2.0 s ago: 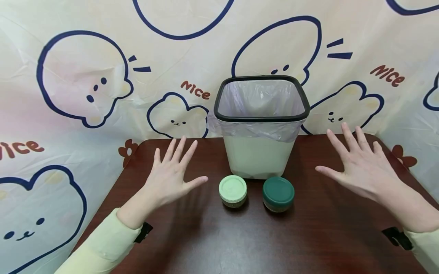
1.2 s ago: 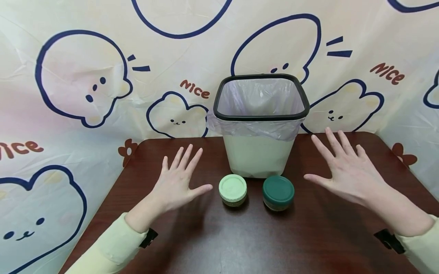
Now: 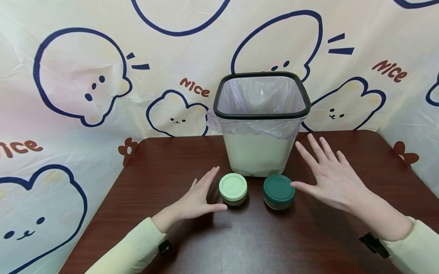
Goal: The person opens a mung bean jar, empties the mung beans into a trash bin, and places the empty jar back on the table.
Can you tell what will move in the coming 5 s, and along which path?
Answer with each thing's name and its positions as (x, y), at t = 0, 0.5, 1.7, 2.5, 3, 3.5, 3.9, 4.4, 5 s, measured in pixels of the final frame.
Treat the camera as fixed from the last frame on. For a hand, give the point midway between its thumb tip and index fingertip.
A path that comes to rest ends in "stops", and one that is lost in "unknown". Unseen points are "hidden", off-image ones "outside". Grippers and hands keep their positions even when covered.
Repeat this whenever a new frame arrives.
glass mung bean jar: (234, 199) (234, 199) (233, 198) (225, 196) (225, 193) (231, 191) (233, 188) (237, 184) (239, 184)
light green jar lid: (233, 186) (233, 186) (233, 186) (230, 189) (234, 188) (241, 186) (244, 182) (248, 178) (251, 178)
left hand: (218, 186) (223, 188) (230, 190) (226, 193) (227, 191) (233, 189) (236, 188) (239, 184) (242, 184)

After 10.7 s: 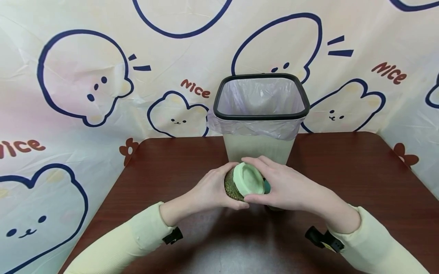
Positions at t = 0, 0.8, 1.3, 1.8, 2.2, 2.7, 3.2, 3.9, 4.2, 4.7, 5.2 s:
right hand: (238, 179) (236, 173) (236, 177) (235, 177) (235, 168) (235, 175) (234, 178) (234, 172) (235, 175) (235, 177) (236, 181)

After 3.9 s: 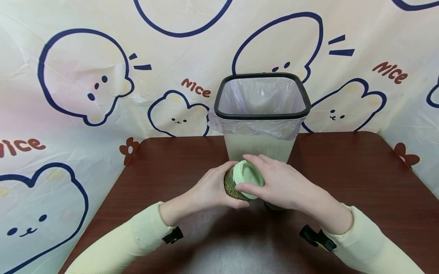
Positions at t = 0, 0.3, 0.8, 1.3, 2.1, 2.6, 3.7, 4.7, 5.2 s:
light green jar lid: (248, 179) (249, 179) (250, 179) (250, 180) (250, 180) (252, 180) (277, 169) (331, 175) (329, 188)
left hand: (242, 184) (242, 185) (241, 183) (242, 184) (242, 185) (242, 184) (239, 182) (236, 180) (234, 179)
right hand: (235, 171) (236, 174) (236, 176) (237, 180) (238, 174) (239, 180) (267, 171) (318, 175) (319, 187)

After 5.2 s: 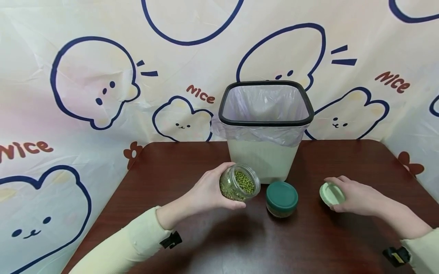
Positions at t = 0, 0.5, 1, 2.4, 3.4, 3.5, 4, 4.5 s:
glass mung bean jar: (239, 183) (239, 181) (238, 181) (234, 179) (225, 174) (223, 171) (208, 145) (202, 123)
left hand: (237, 185) (237, 184) (237, 183) (233, 181) (223, 175) (221, 172) (207, 147) (202, 125)
right hand: (322, 195) (322, 200) (322, 201) (303, 107) (281, 109) stops

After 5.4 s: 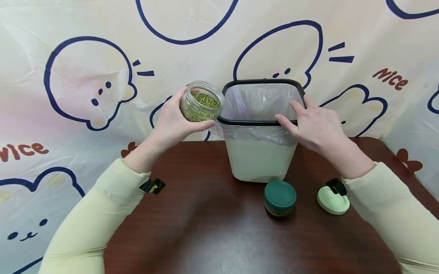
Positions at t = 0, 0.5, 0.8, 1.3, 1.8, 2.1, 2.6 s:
glass mung bean jar: (202, 103) (209, 93) (213, 81) (225, 78) (231, 72) (234, 68) (237, 63)
left hand: (201, 105) (209, 96) (212, 85) (222, 82) (228, 77) (230, 74) (234, 69)

